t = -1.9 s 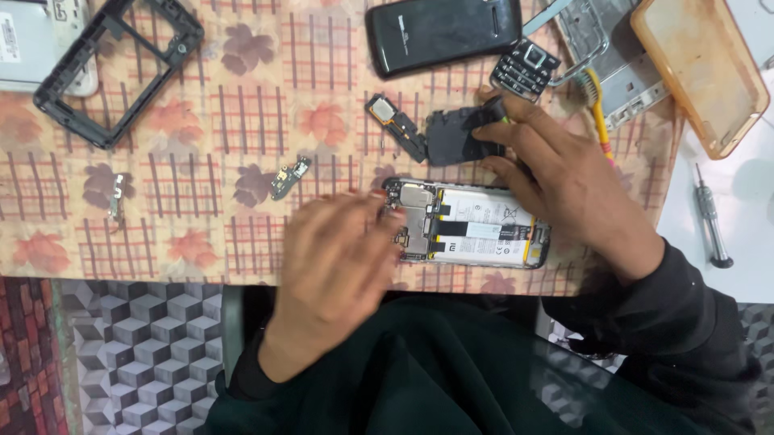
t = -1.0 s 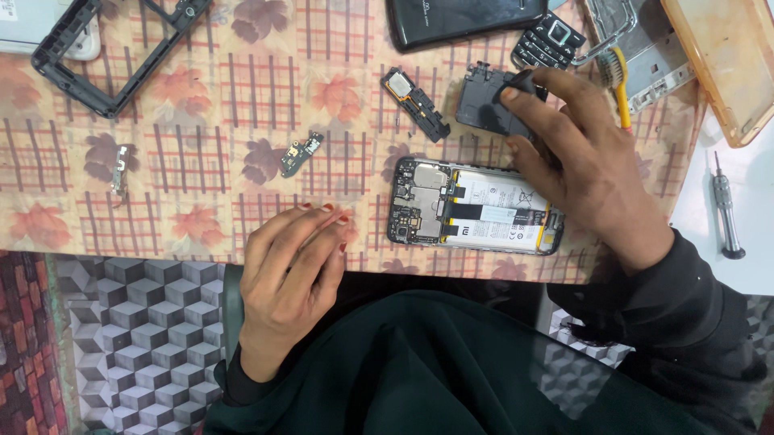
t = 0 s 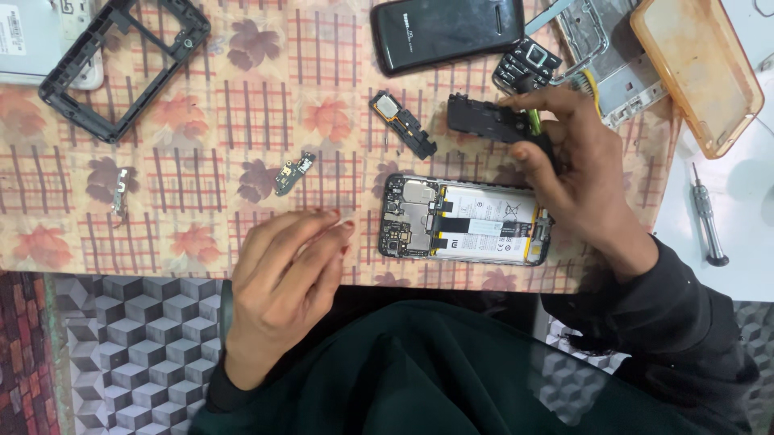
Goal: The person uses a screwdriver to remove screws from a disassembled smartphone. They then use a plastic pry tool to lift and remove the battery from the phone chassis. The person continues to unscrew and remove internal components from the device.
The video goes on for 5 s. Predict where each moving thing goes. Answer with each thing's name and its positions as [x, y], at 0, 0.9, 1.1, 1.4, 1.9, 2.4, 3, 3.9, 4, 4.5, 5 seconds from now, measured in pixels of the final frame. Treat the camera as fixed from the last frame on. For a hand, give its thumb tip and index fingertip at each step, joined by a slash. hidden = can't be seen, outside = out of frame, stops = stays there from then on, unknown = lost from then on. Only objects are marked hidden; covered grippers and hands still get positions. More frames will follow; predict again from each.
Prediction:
dark grey plastic motherboard cover: [489, 120] [500, 129] [511, 121] [509, 135] [511, 134] [511, 144] outside [339, 16] stops
black and green screwdriver: [538, 130] [551, 93] [586, 107] [591, 114] [585, 127] [573, 134] [551, 133] [451, 335] [439, 332] [451, 317] [523, 291]
left hand: [339, 237]/[344, 219] [488, 144]/[492, 120] [490, 144]/[498, 112] [493, 166]/[494, 133] [496, 166]/[503, 146] [493, 171]/[489, 159] [369, 9]/outside [425, 199]/[442, 174] [431, 201]/[439, 179] [427, 202]/[437, 181] [417, 208]/[439, 179]
right hand: [516, 144]/[529, 102] [538, 116]/[508, 116] [529, 128]/[557, 104] [519, 140]/[539, 121] [523, 148]/[534, 136] [534, 155]/[544, 142] [513, 168]/[513, 152] [440, 331]/[455, 334] [427, 332]/[442, 337] [438, 323]/[446, 330] [519, 300]/[525, 286]

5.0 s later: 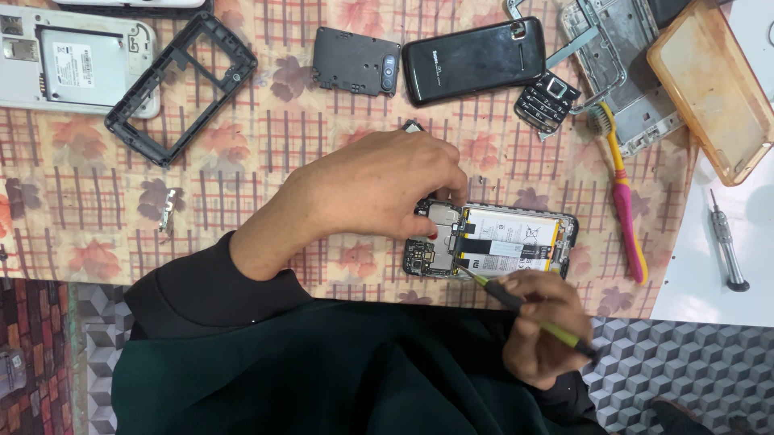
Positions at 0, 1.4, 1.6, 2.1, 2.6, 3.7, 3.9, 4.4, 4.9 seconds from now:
black and green screwdriver: [527, 313] [484, 314] [479, 311] [465, 300] [493, 346] [477, 356] [469, 356] [464, 331] [470, 363]
opened smartphone chassis: [490, 243] [490, 243] [490, 243] [490, 243] [490, 243] [488, 251] [488, 251] [490, 253] [490, 260]
left hand: [426, 232]/[447, 204] [431, 237]/[455, 204] [430, 237]/[452, 207] [431, 239]/[454, 206] [420, 244]/[452, 205] [425, 245]/[434, 219] [426, 245]/[434, 219] [420, 305]/[448, 215] [423, 253]/[442, 220]
right hand: [523, 322]/[530, 309] [478, 318]/[479, 326] [469, 315]/[478, 322] [459, 306]/[456, 312] [472, 351]/[500, 340] [469, 378]/[490, 361] [455, 376]/[475, 365] [444, 353]/[463, 354] [467, 388]/[485, 374]

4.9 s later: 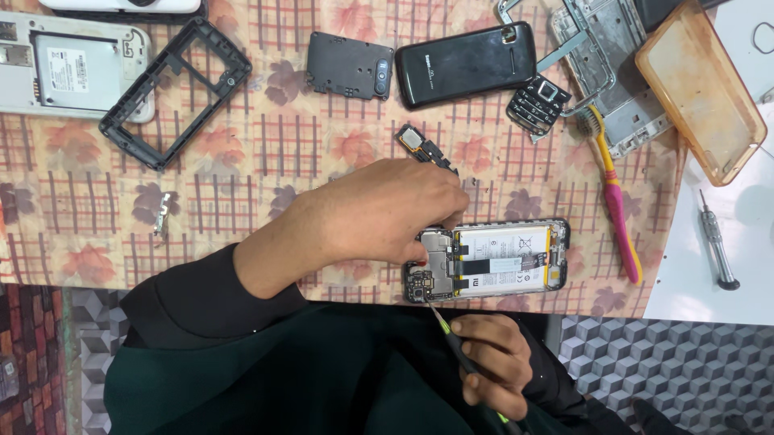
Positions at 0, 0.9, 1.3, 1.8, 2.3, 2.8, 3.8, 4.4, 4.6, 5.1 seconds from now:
black and green screwdriver: [468, 365] [455, 361] [455, 361] [448, 362] [468, 357] [451, 356] [513, 362] [492, 350] [496, 349] [530, 307]
smartphone motherboard with metal shields: [432, 266] [432, 266] [432, 266] [436, 265] [433, 266] [434, 269] [465, 218] [332, 62] [313, 223] [313, 223]
left hand: [420, 255]/[438, 223] [433, 267]/[433, 229] [435, 265]/[437, 224] [429, 276]/[434, 224] [414, 265]/[437, 225] [422, 266]/[440, 225] [479, 229]/[478, 214] outside [392, 24]/[378, 27] [478, 397]/[510, 404]
right hand: [466, 390]/[484, 376] [438, 384]/[457, 375] [445, 380]/[465, 370] [433, 368]/[447, 372] [459, 364]/[480, 365] [435, 362]/[454, 367] [515, 392]/[533, 374] [482, 363]/[498, 343] [493, 369]/[504, 340] [511, 327]/[504, 316]

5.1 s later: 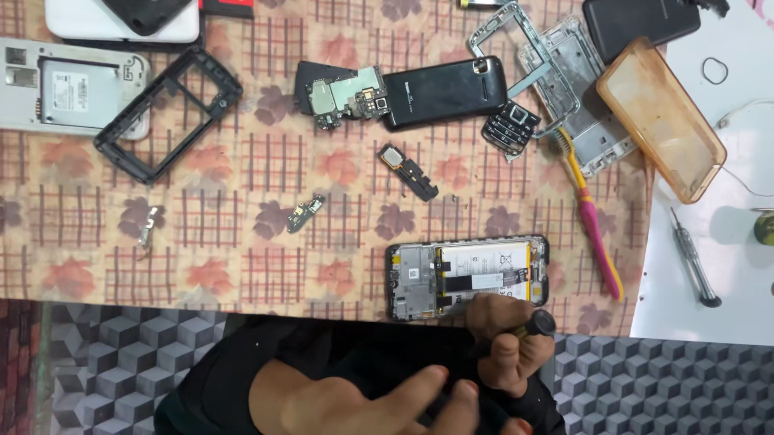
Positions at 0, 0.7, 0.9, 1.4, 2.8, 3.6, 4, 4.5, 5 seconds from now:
black and green screwdriver: [522, 327] [547, 334] [459, 292] [473, 271] [403, 258] [568, 142] [549, 165] [536, 224] [552, 183]
white phone battery with yellow edges: [484, 275] [484, 275] [484, 275] [484, 275] [434, 301] [533, 206] [527, 218] [527, 219] [532, 200]
opened smartphone chassis: [467, 278] [439, 331] [430, 354] [410, 390] stops
left hand: [476, 413]/[508, 416] [410, 352]/[396, 284] [391, 323]/[370, 276] [390, 350]/[368, 298] [388, 315]/[369, 276] [376, 319]/[361, 282] [375, 323]/[358, 283] [350, 330]/[343, 298] [354, 333]/[347, 304]
right hand: [506, 346]/[498, 339] [499, 342]/[490, 344] [453, 334]/[453, 290] [459, 310]/[464, 284] [407, 263]/[404, 250] [560, 154]/[569, 138] [545, 175]/[551, 160] [509, 206]/[535, 208] [507, 236]/[556, 145]

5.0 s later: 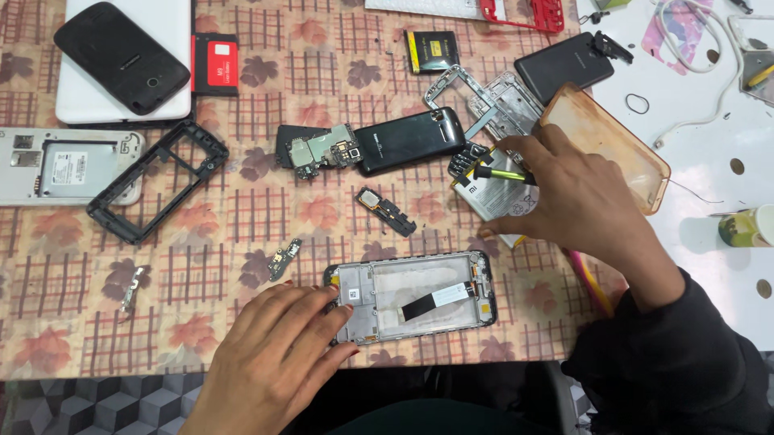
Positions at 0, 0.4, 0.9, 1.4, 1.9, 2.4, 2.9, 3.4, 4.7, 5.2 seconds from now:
black and green screwdriver: [513, 176] [532, 199] [483, 309] [516, 290] [510, 230] [505, 228] [508, 245] [507, 230] [507, 227] [479, 185]
white phone battery with yellow edges: [502, 197] [473, 212] [398, 277] [367, 274] [430, 297] [434, 295] [432, 294] [433, 293] [427, 296] [427, 296]
left hand: [350, 352]/[340, 311] [354, 305]/[346, 283] [364, 314]/[351, 316] [332, 328]/[312, 342] [409, 353]/[390, 325] [404, 342]/[390, 315] [333, 299]/[322, 284] [390, 322]/[371, 280] [334, 421]/outside [339, 413]/[338, 428]
right hand: [490, 236]/[505, 145] [483, 224]/[481, 201] [449, 292]/[449, 264] [467, 275]/[452, 259] [470, 229]/[461, 215] [489, 256]/[475, 231] [507, 286]/[480, 236] [487, 252]/[477, 230] [487, 235]/[478, 237] [472, 202]/[471, 155]

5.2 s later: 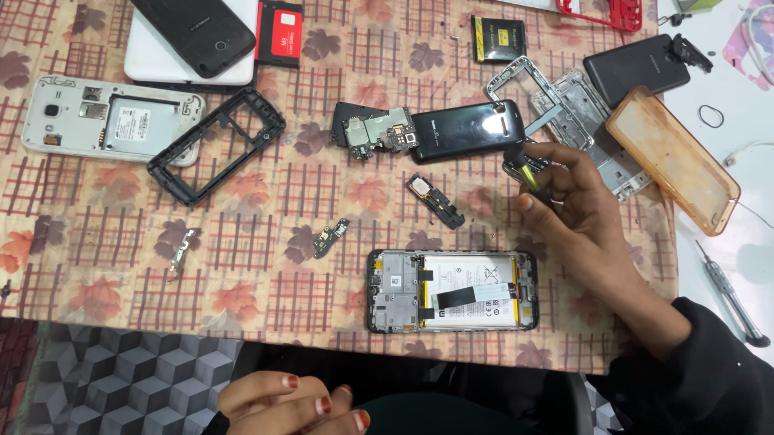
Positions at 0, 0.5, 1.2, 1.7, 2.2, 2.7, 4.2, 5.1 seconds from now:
black and green screwdriver: [532, 181] [533, 184] [551, 218] [499, 244] [437, 168] [460, 379] [474, 303] [468, 256]
smartphone motherboard with metal shields: [380, 132] [380, 132] [380, 132] [380, 132] [383, 131] [396, 319] [413, 319] [401, 286]
left hand: [366, 392]/[364, 406] [384, 392]/[369, 410] [384, 401]/[396, 383] [347, 430]/[355, 411] [335, 421]/[336, 402] [364, 340]/[369, 319] [391, 341]/[397, 323] [374, 288]/[385, 278]
right hand: [522, 198]/[528, 149] [533, 201]/[532, 159] [539, 221]/[530, 189] [488, 195]/[456, 171] [414, 161]/[408, 120] [453, 333]/[443, 316] [434, 364]/[449, 295] [455, 275]/[433, 253]

